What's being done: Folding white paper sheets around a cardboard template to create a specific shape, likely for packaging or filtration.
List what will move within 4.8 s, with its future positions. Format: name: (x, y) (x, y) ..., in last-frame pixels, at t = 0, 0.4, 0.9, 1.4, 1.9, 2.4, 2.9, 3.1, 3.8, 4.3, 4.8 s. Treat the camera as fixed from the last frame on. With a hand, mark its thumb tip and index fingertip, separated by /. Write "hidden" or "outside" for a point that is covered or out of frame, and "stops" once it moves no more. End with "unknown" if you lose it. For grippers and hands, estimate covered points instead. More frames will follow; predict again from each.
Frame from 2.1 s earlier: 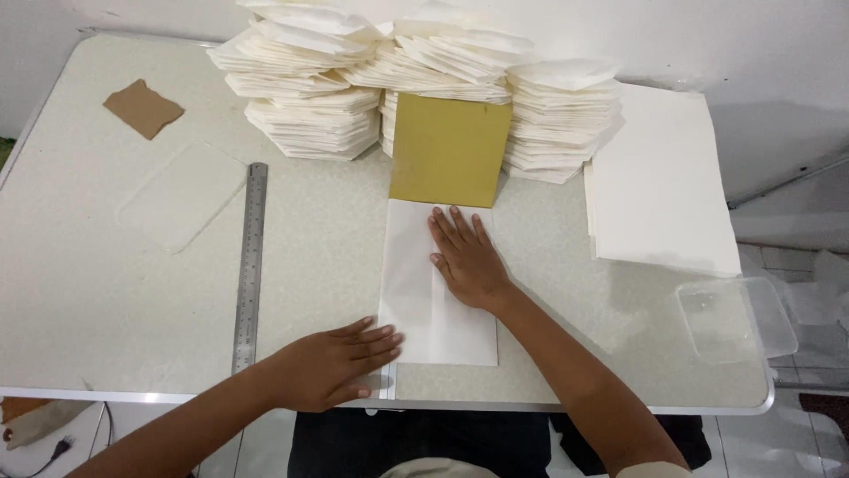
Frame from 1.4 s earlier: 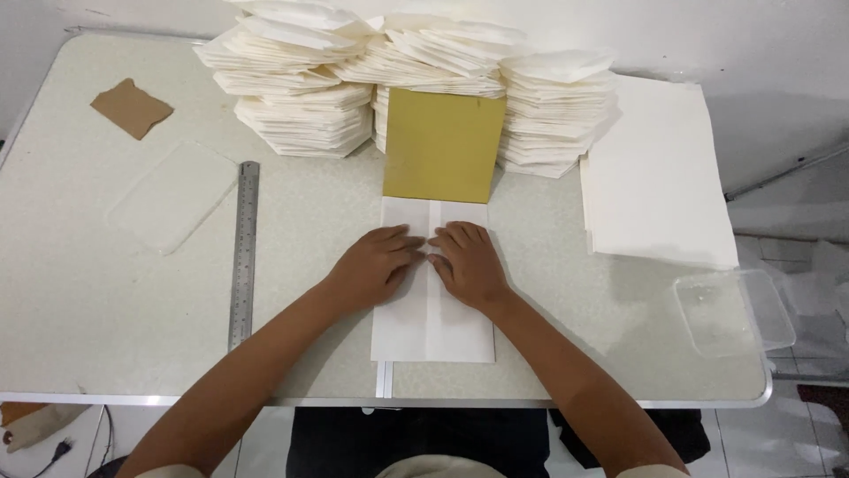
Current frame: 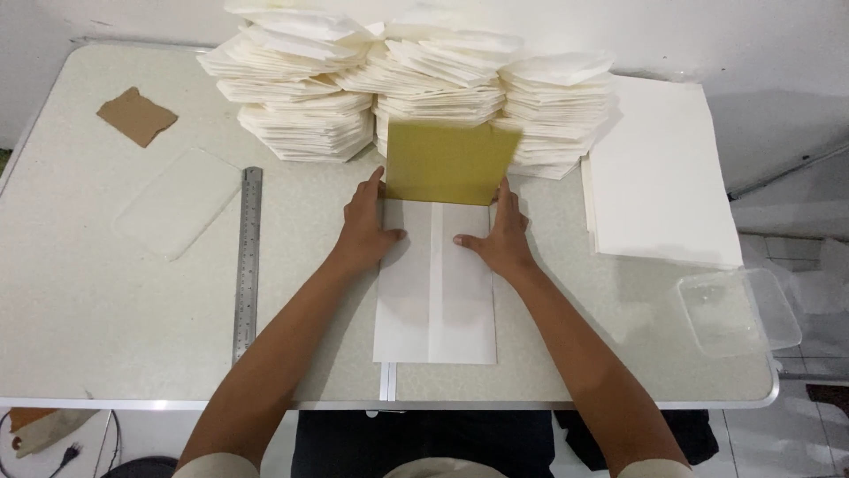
folded white paper sheet: (435, 283) (436, 322) (436, 322) (426, 323) (433, 326) (435, 324) (437, 324) (438, 324) (440, 321) (436, 313) (422, 306)
yellow cardboard template: (448, 163) (438, 232) stops
left hand: (397, 236)/(378, 171) (390, 225)/(403, 206) (414, 282)/(401, 215) (419, 282)/(403, 212) stops
right hand: (457, 236)/(503, 179) (490, 235)/(476, 213) (454, 278)/(456, 235) (444, 357)/(436, 310) (433, 364)/(435, 374) (394, 417)/(420, 348) (393, 422)/(417, 347) (408, 418)/(436, 346) (414, 419)/(450, 366) (382, 414)/(433, 329) (386, 384)/(444, 323)

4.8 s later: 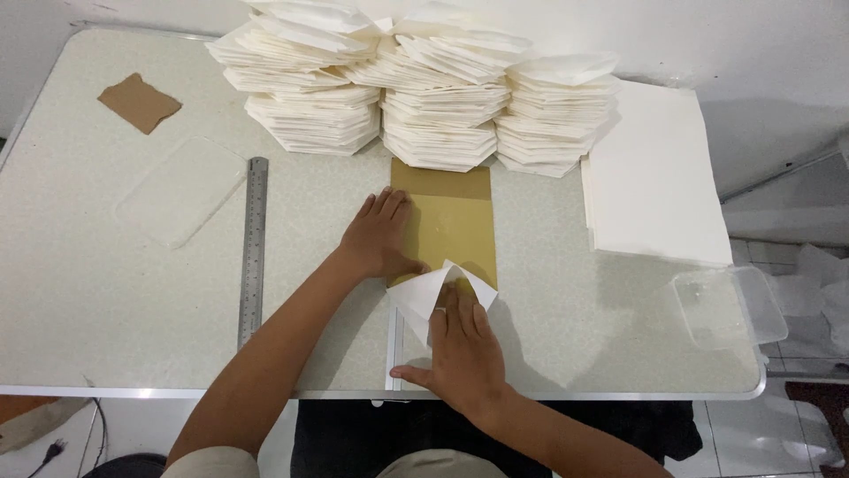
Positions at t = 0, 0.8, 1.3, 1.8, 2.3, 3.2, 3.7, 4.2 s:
folded white paper sheet: (427, 297) (426, 298) (430, 298) (443, 295) stops
left hand: (428, 271)/(410, 200) (452, 257)/(447, 249) (456, 246)/(445, 251) (453, 242)/(447, 247) (439, 243)/(440, 238) (440, 242)/(431, 239) (437, 239)/(426, 241) (441, 233)/(417, 221)
right hand: (392, 373)/(449, 315) (405, 356)/(445, 296) (431, 319)/(446, 307) (467, 280)/(470, 254) (469, 265)/(473, 265) (450, 246)/(459, 246) (452, 239)/(463, 243) (453, 237)/(466, 243)

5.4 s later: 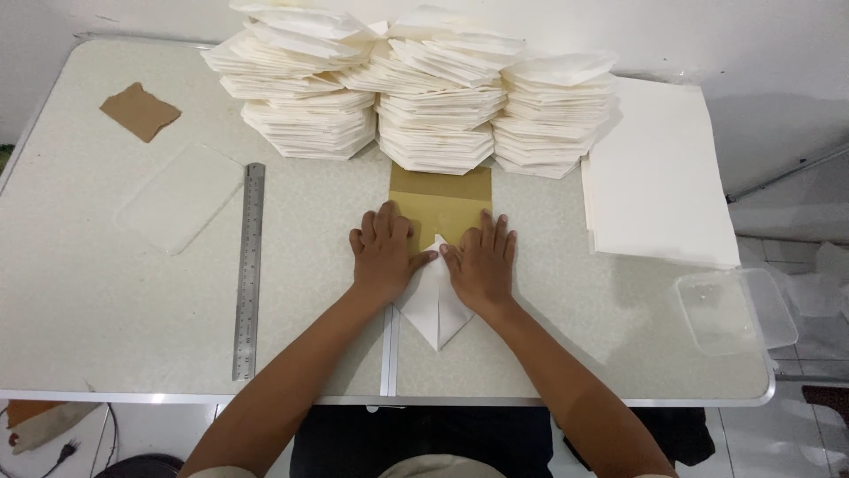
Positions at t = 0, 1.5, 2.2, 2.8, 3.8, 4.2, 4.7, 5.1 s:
left hand: (431, 252)/(409, 237) (412, 254)/(391, 247) (422, 273)/(439, 241) (437, 273)/(441, 239) (436, 272)/(442, 239) (435, 274)/(436, 241) (440, 275)/(438, 236) (438, 278)/(419, 250)
right hand: (445, 245)/(464, 251) (436, 246)/(461, 248) (449, 244)/(462, 247) (466, 295)/(480, 263) (447, 313)/(476, 261) (402, 310)/(436, 228) (430, 354)/(459, 265) (446, 291)/(459, 256)

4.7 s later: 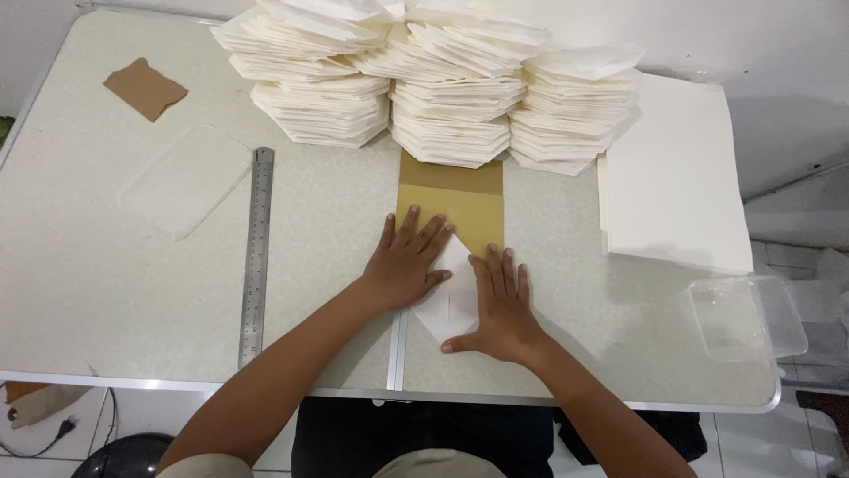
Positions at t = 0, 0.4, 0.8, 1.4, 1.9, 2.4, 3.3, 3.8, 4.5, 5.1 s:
left hand: (451, 271)/(450, 231) (449, 274)/(430, 244) (438, 255)/(428, 243) (438, 255)/(432, 250) (438, 265)/(436, 262) (437, 274)/(436, 272) (442, 265)/(441, 251) (440, 259)/(434, 254) (423, 262)/(424, 257) (425, 272)/(430, 269)
right hand: (438, 351)/(471, 261) (456, 287)/(470, 252) (456, 263)/(465, 248) (452, 256)/(460, 254) (460, 269)/(460, 267) (455, 281)/(452, 280) (461, 270)/(466, 255) (466, 262)/(468, 262) (472, 268)/(470, 265) (468, 274)/(464, 276)

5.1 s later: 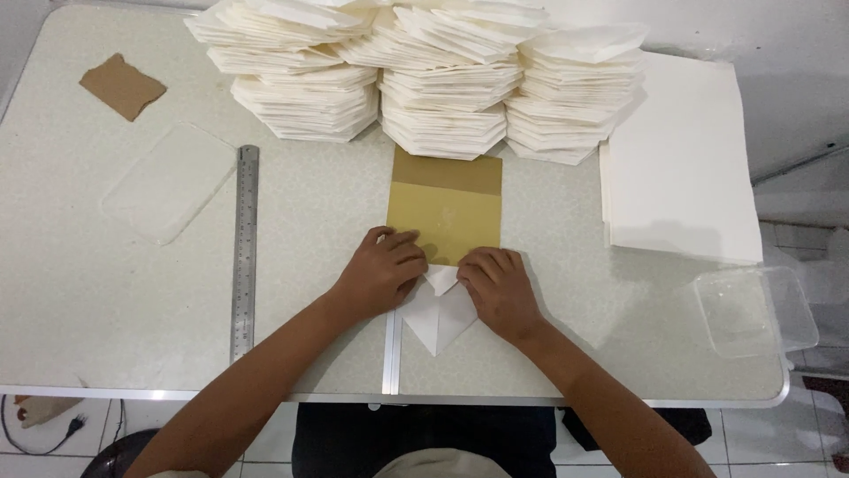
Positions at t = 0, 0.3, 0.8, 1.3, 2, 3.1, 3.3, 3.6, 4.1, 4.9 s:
folded white paper sheet: (439, 301) (438, 303) (436, 308) (435, 312) (448, 311) (441, 323) (443, 324) (429, 315) stops
left hand: (419, 273)/(423, 270) (420, 279)/(426, 277) (415, 287)/(423, 286) (426, 291)/(427, 284) (444, 315)/(452, 275) (440, 306)/(453, 290) (433, 325)/(451, 294) (414, 285)/(433, 266) (421, 285)/(408, 272) (399, 267)/(408, 247)
right hand: (463, 274)/(460, 276) (460, 279)/(461, 280) (457, 287)/(459, 287) (455, 297)/(450, 296) (473, 287)/(475, 266) (459, 300)/(457, 298) (458, 307)/(453, 303) (453, 310)/(441, 307) (455, 310)/(439, 312) (479, 327)/(432, 310)

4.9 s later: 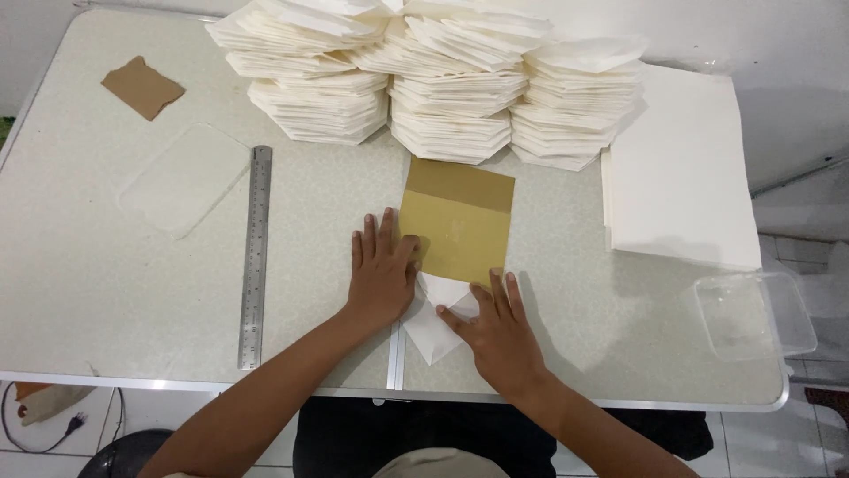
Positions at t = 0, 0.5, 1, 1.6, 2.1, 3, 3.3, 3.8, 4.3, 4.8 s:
folded white paper sheet: (435, 311) (447, 306) (452, 301) stops
left hand: (406, 265)/(415, 246) (431, 296)/(448, 287) (426, 320)/(451, 285) (421, 324)/(451, 286) (428, 330)/(451, 286) (432, 328)/(454, 288) (438, 323)/(453, 293) (445, 307)/(456, 288) (446, 302)/(455, 288) (443, 314)/(453, 289)
right hand: (483, 326)/(438, 308) (492, 312)/(448, 301) (451, 356)/(448, 328) (450, 355)/(441, 342) (459, 337)/(440, 331) (444, 332)/(447, 325) (448, 310)/(452, 298) (453, 296)/(454, 288) (451, 295)/(455, 290) (460, 309)/(467, 291)

